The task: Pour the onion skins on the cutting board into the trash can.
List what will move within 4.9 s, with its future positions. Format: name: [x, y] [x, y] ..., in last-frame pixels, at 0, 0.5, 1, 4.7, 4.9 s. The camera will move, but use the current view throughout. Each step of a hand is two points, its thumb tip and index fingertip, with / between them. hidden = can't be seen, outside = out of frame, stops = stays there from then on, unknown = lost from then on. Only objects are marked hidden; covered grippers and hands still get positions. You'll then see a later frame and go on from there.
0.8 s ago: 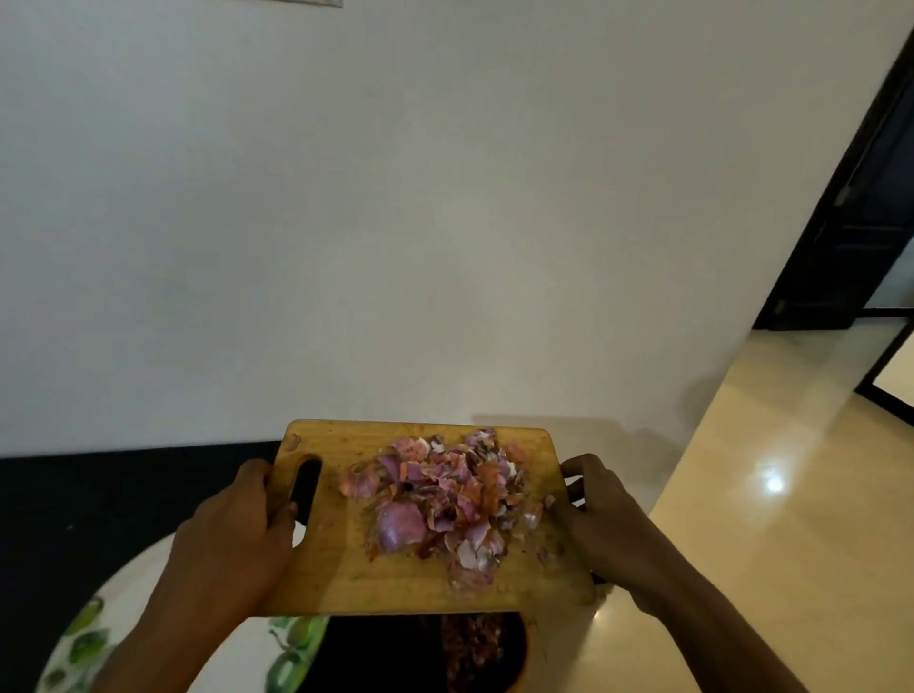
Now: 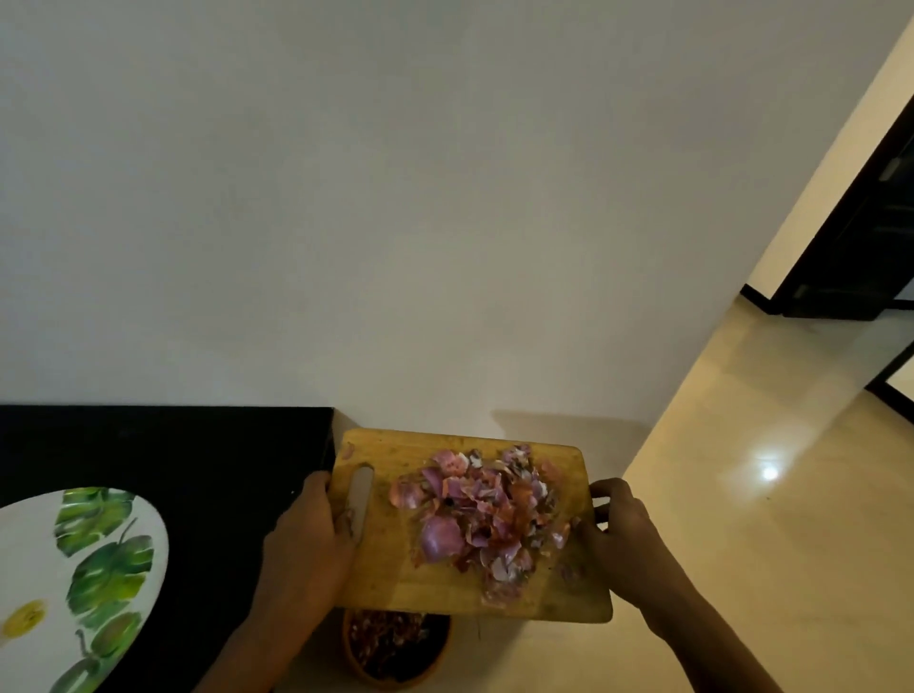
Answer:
wooden cutting board: [464, 524] [478, 538] [444, 603] [456, 583] [470, 557]
pile of onion skins: [483, 517] [486, 533] [447, 601] [389, 614] [389, 614]
left hand: [350, 496]/[346, 477] [420, 515]/[404, 504] [394, 591]/[374, 582] [396, 576]/[377, 587] [405, 542]/[415, 556]
right hand: [570, 504]/[579, 491] [541, 542]/[551, 526] [491, 596]/[497, 583] [489, 530]/[486, 531] [514, 509]/[507, 514]

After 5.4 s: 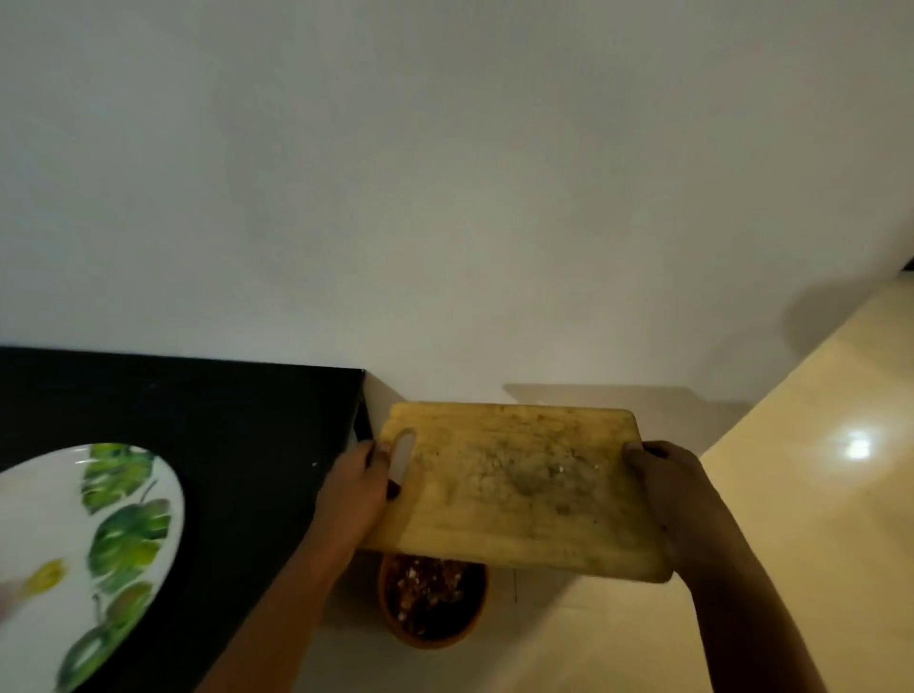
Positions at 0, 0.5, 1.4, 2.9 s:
wooden cutting board: [514, 486] [415, 437] [72, 448] outside
left hand: [385, 438]/[400, 453] [191, 378]/[201, 336] outside outside
right hand: [625, 443]/[613, 449] [591, 359]/[585, 321] [261, 352]/[294, 304] outside

